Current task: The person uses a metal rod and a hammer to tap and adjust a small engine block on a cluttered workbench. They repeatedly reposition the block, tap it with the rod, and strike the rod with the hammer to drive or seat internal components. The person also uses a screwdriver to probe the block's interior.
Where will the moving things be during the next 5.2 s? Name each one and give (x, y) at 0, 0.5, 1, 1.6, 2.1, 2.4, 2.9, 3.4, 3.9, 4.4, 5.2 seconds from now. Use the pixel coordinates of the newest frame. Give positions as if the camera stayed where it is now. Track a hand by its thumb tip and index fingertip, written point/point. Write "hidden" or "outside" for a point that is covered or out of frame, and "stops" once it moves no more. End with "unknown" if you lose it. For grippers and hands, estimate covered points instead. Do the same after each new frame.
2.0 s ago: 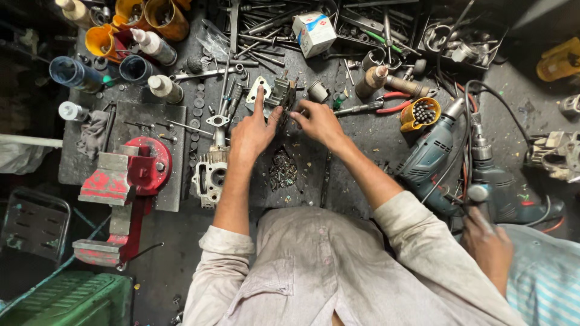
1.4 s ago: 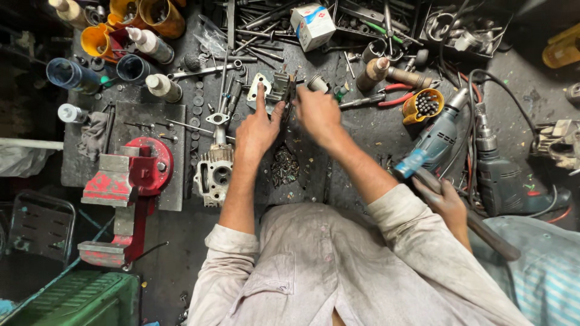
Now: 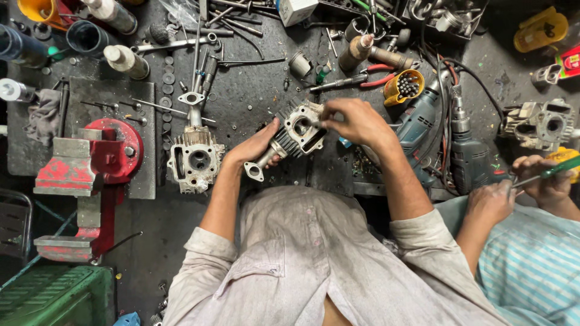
small engine cylinder head with intake pipe: (301, 129) (304, 127) (298, 123) (300, 120) (306, 138) (305, 141) (305, 160) (297, 164) (293, 157) (290, 154) (289, 147)
small flat scraper blade: (318, 124) (323, 126) (313, 121) (313, 121) (326, 128) (325, 143) (320, 160) (309, 164) (303, 170) (301, 168) (298, 158)
left hand: (279, 117)/(292, 129) (283, 112)/(294, 129) (285, 100)/(288, 126) (295, 92)/(281, 126) (301, 114)/(286, 145) (301, 117)/(288, 147) (283, 151)/(294, 161) (276, 164)/(273, 155) (300, 170)/(272, 137) (300, 167)/(271, 129) (298, 155)/(273, 120)
right hand: (322, 123)/(324, 115) (327, 120)/(327, 113) (318, 119)/(319, 113) (320, 117)/(319, 110) (328, 135)/(329, 129) (325, 138)/(327, 131) (322, 161)/(327, 153) (315, 170)/(320, 160) (310, 177)/(309, 168) (307, 171)/(306, 163) (301, 162)/(303, 154)

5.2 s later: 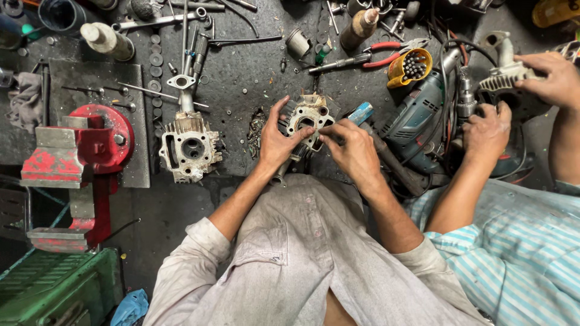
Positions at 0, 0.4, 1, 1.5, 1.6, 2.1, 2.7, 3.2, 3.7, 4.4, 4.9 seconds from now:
small engine cylinder head with intake pipe: (306, 123) (305, 117) (303, 113) (307, 113) (309, 113) (313, 111) (313, 111) (311, 109) (313, 109) (321, 112) (320, 116)
small flat scraper blade: (317, 135) (315, 132) (312, 126) (316, 130) (317, 129) (320, 122) (320, 129) (320, 125) (321, 122) (345, 112) (361, 93)
left hand: (316, 132)/(288, 93) (315, 131)/(281, 84) (314, 122)/(278, 77) (317, 127)/(289, 80) (317, 128)/(290, 82) (321, 119)/(293, 82) (320, 128)/(293, 84) (319, 128)/(292, 82) (320, 122)/(292, 82) (309, 93)/(286, 63) (272, 65)/(281, 33)
right hand: (321, 139)/(323, 130) (320, 135)/(321, 127) (314, 129)/(316, 121) (320, 132)/(322, 125) (321, 133)/(323, 127) (325, 126)/(328, 121) (325, 131)/(326, 124) (324, 128)/(327, 123) (325, 127)/(328, 122) (342, 118)/(350, 107) (361, 110)/(365, 90)

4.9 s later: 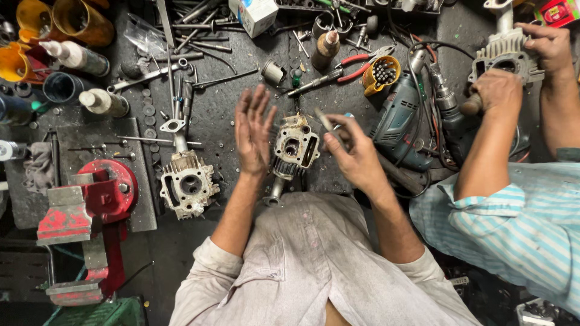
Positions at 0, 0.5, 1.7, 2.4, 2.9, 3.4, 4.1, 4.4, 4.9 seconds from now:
small engine cylinder head with intake pipe: (294, 148) (291, 144) (298, 139) (298, 139) (301, 138) (296, 142) (300, 143) (302, 145) (297, 135)
small flat scraper blade: (325, 122) (301, 155) (308, 149) (308, 151) (312, 146) (305, 154) (326, 135) (356, 103) (334, 131)
left hand: (241, 113)/(247, 83) (298, 154)/(268, 120) (308, 147)/(276, 118) (308, 146)/(278, 114) (309, 144)/(277, 116) (303, 154)/(273, 120) (299, 170)/(273, 133) (296, 175)/(266, 146) (260, 142)/(234, 111)
right hand: (328, 137)/(329, 118) (304, 163)/(310, 154) (309, 155)/(314, 151) (310, 154)/(315, 151) (312, 153)/(317, 148) (310, 161)/(308, 152) (314, 143)/(316, 138) (357, 106)/(359, 100) (342, 140)/(343, 131)

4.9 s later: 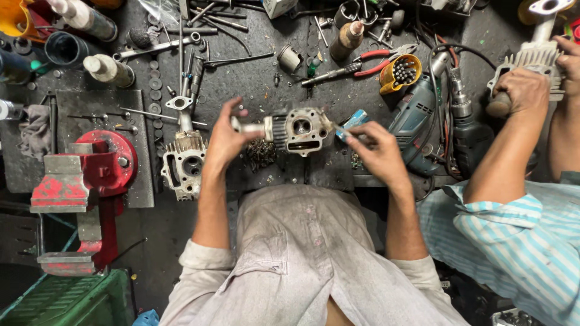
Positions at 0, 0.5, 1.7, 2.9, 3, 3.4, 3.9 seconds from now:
small engine cylinder head with intake pipe: (300, 129) (286, 120) (285, 121) (287, 126) (274, 127) stops
small flat scraper blade: (341, 129) (314, 136) (338, 112) (359, 109) (358, 110) (354, 136) (323, 176)
left hand: (262, 133)/(239, 97) (278, 106)/(250, 77) (258, 94)/(242, 82) (251, 122)/(253, 124) (255, 134)/(252, 126) (272, 163)/(265, 168) (313, 198)/(319, 198)
right hand: (347, 140)/(349, 131) (319, 144)/(321, 132) (343, 123)/(347, 113) (356, 123)/(370, 97) (359, 125)/(374, 100) (356, 143)/(358, 127) (322, 188)/(330, 171)

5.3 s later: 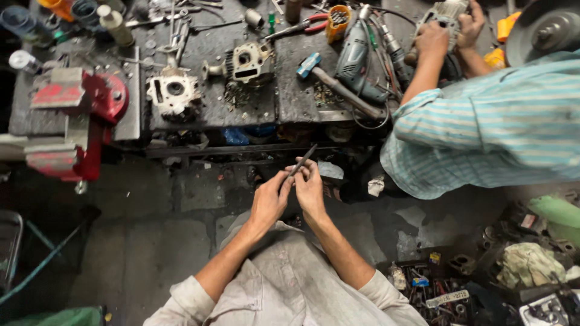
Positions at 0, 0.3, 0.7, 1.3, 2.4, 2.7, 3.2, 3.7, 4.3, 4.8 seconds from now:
long dark metal file: (303, 160) (299, 158) (297, 133) (269, 63) (266, 32) (278, 14) (286, 7) (281, 7) (282, 6) (278, 10)
left hand: (292, 180)/(290, 175) (288, 177)/(286, 174) (283, 149)/(284, 144) (255, 75)/(255, 68) (260, 38)/(258, 34) (268, 37)/(267, 27) (273, 23)/(271, 14) (274, 20)/(270, 15) (270, 17)/(270, 11) (270, 21)/(270, 20)
right hand: (295, 162)/(297, 152) (288, 153)/(290, 147) (284, 132)/(287, 125) (263, 72)/(265, 70) (263, 38)/(263, 36) (271, 23)/(270, 25) (276, 16)/(276, 16) (277, 15)/(278, 15) (273, 16)/(277, 15) (272, 18)/(274, 15)

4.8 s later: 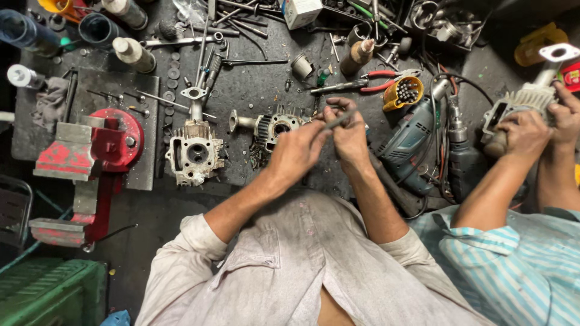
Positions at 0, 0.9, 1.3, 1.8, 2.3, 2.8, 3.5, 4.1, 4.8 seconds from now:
long dark metal file: (338, 120) (366, 114) (361, 114) (353, 115) (348, 135) (339, 138) (338, 164) (329, 163) (319, 169)
left hand: (325, 133)/(324, 127) (345, 130)/(342, 124) (344, 131)/(342, 125) (337, 139)/(336, 130) (331, 153)/(325, 147) (324, 159)/(320, 154) (324, 177)/(320, 172) (319, 182)/(317, 177) (312, 183)/(310, 175)
right hand: (327, 111)/(330, 102) (344, 107)/(349, 96) (345, 108)/(349, 99) (338, 117)/(343, 105) (331, 130)/(337, 122) (327, 138)/(332, 130) (322, 150)/(328, 143) (323, 162)/(325, 155) (312, 164)/(314, 156)

